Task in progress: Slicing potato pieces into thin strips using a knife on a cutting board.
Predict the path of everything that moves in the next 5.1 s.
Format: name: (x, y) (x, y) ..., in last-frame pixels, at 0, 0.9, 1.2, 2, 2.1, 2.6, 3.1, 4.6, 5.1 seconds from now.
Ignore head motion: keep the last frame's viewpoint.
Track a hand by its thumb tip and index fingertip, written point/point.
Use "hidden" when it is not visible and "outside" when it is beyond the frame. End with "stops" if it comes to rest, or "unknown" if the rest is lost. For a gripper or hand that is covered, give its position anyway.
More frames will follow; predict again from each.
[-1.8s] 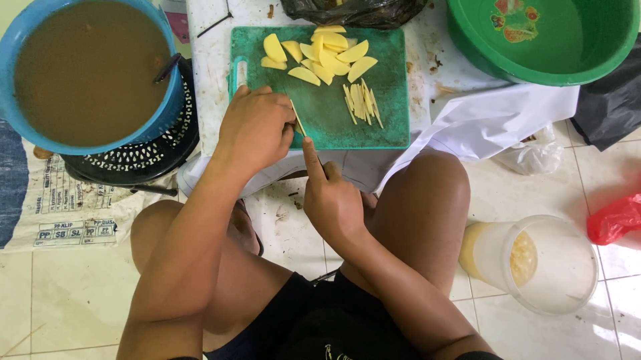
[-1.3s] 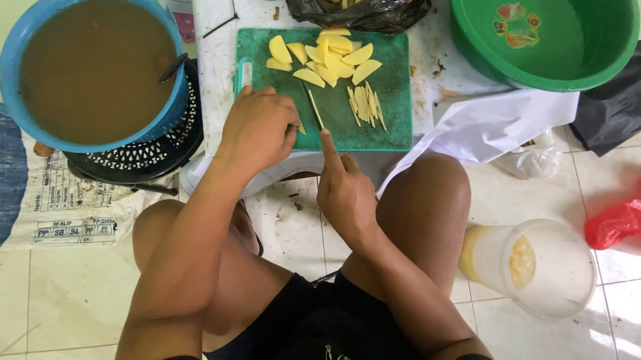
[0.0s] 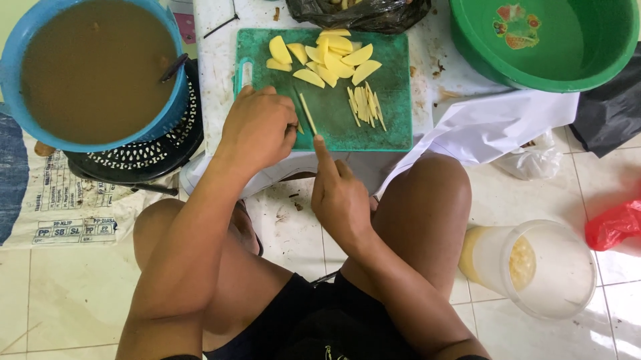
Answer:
black-handled kitchen knife: (311, 130) (304, 128) (314, 131) (304, 133) (310, 132) (304, 132) (301, 128) (361, 118) (354, 134)
yellow potato slice: (299, 127) (300, 124) (300, 128) (300, 123) (300, 123) (299, 123) (295, 116) (363, 112) hidden
left hand: (293, 122)/(286, 132) (294, 125)/(288, 132) (295, 123)/(287, 131) (293, 127)/(290, 131) (292, 127)/(289, 130) (282, 120)/(277, 128) (283, 119)/(278, 128) (344, 136)/(356, 118) (340, 139)/(368, 119)
right hand: (325, 173)/(317, 138) (320, 175)/(310, 136) (324, 170)/(319, 140) (318, 178)/(309, 142) (322, 170)/(315, 140) (317, 173)/(310, 146) (317, 172)/(309, 138) (378, 160)/(365, 137) (363, 169)/(355, 143)

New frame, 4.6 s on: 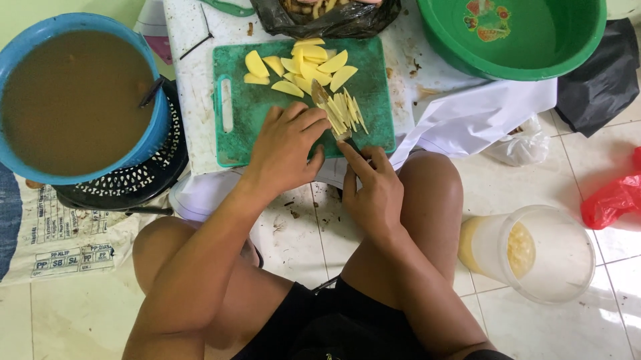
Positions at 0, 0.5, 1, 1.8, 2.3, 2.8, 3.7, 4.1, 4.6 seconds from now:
black-handled kitchen knife: (334, 125) (328, 141) (321, 141) (367, 119) (391, 118) (431, 46) (408, 51) (395, 54) (386, 57)
left hand: (320, 144)/(329, 126) (316, 147)/(341, 125) (276, 71)/(293, 43) (354, 122)/(364, 112) (341, 128)/(350, 118) (354, 124)/(349, 128) (331, 95)/(331, 93) (306, 77)/(300, 55) (296, 80)/(293, 79)
right hand: (355, 164)/(340, 143) (341, 174)/(329, 150) (340, 181)/(338, 150) (377, 162)/(384, 133) (397, 159)/(405, 130) (435, 95)/(450, 55) (416, 95)/(423, 58) (405, 99)/(412, 58) (398, 100)/(405, 61)

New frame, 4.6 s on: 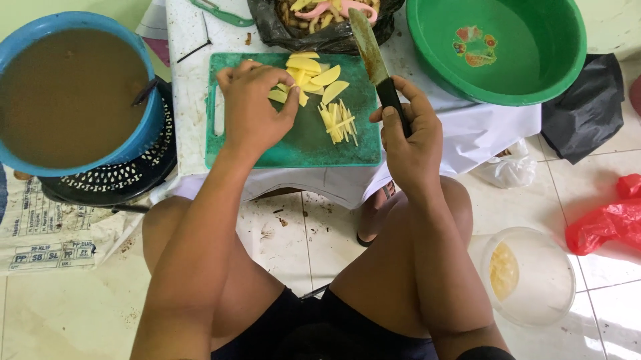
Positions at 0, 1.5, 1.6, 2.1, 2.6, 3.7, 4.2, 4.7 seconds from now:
black-handled kitchen knife: (379, 74) (278, 147) (278, 147) (279, 150) (275, 141) (278, 148) (276, 146) (285, 147)
left hand: (294, 90)/(292, 88) (263, 142)/(264, 135) (264, 142)/(264, 135) (264, 144)/(264, 136) stops
right hand: (389, 114)/(396, 79) (297, 195)/(285, 156) (297, 197)/(285, 155) (296, 197)/(285, 155) (291, 189)/(283, 146) (293, 197)/(284, 154) (289, 195)/(286, 153) (293, 197)/(294, 156)

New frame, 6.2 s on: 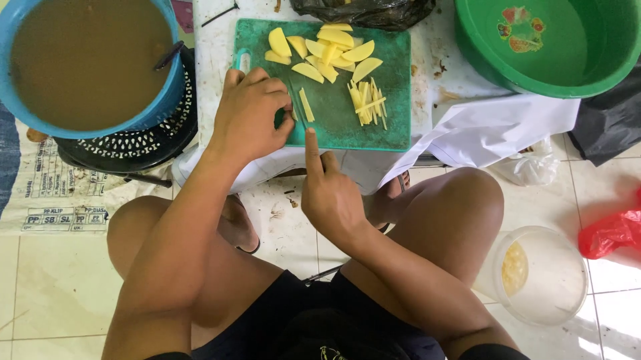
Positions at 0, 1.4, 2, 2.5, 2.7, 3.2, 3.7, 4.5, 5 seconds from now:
black-handled kitchen knife: (304, 124) (305, 126) (329, 125) (308, 132) (302, 130) (299, 132) (303, 125) (299, 130) (298, 128)
right hand: (316, 179)/(312, 129) (320, 179)/(314, 130) (342, 165)/(340, 127) (321, 175)/(315, 141) (315, 175)/(309, 138) (312, 185)/(307, 143) (315, 176)/(311, 133) (312, 176)/(307, 139) (311, 176)/(306, 136)

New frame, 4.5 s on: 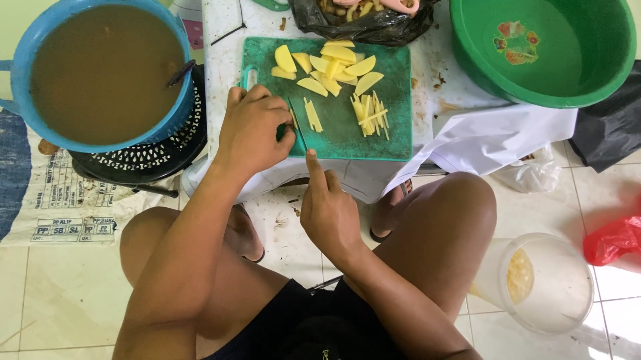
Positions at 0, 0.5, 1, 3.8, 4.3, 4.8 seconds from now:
black-handled kitchen knife: (303, 141) (302, 139) (316, 136) (333, 142) (329, 141) (332, 150)
right hand: (316, 186)/(311, 150) (315, 186)/(310, 147) (324, 182)/(322, 147) (348, 176)/(346, 146) (342, 172)/(338, 143) (344, 180)/(340, 150)

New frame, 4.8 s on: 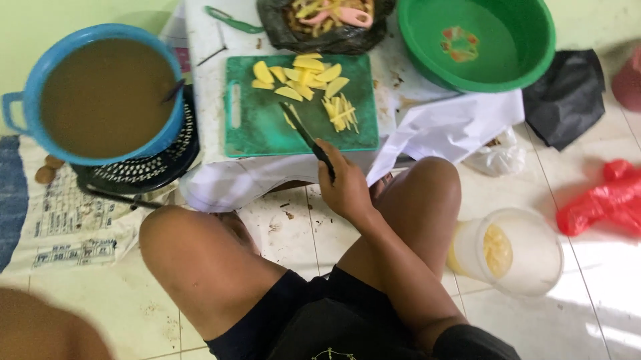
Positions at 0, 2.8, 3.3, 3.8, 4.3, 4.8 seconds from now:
black-handled kitchen knife: (309, 140) (314, 138) (314, 136) (326, 136) (324, 135) (308, 139)
right hand: (321, 166)/(315, 140) (329, 163)/(324, 139) (330, 161)/(325, 137) (340, 161)/(338, 137) (336, 164)/(336, 137) (321, 171)/(320, 144)

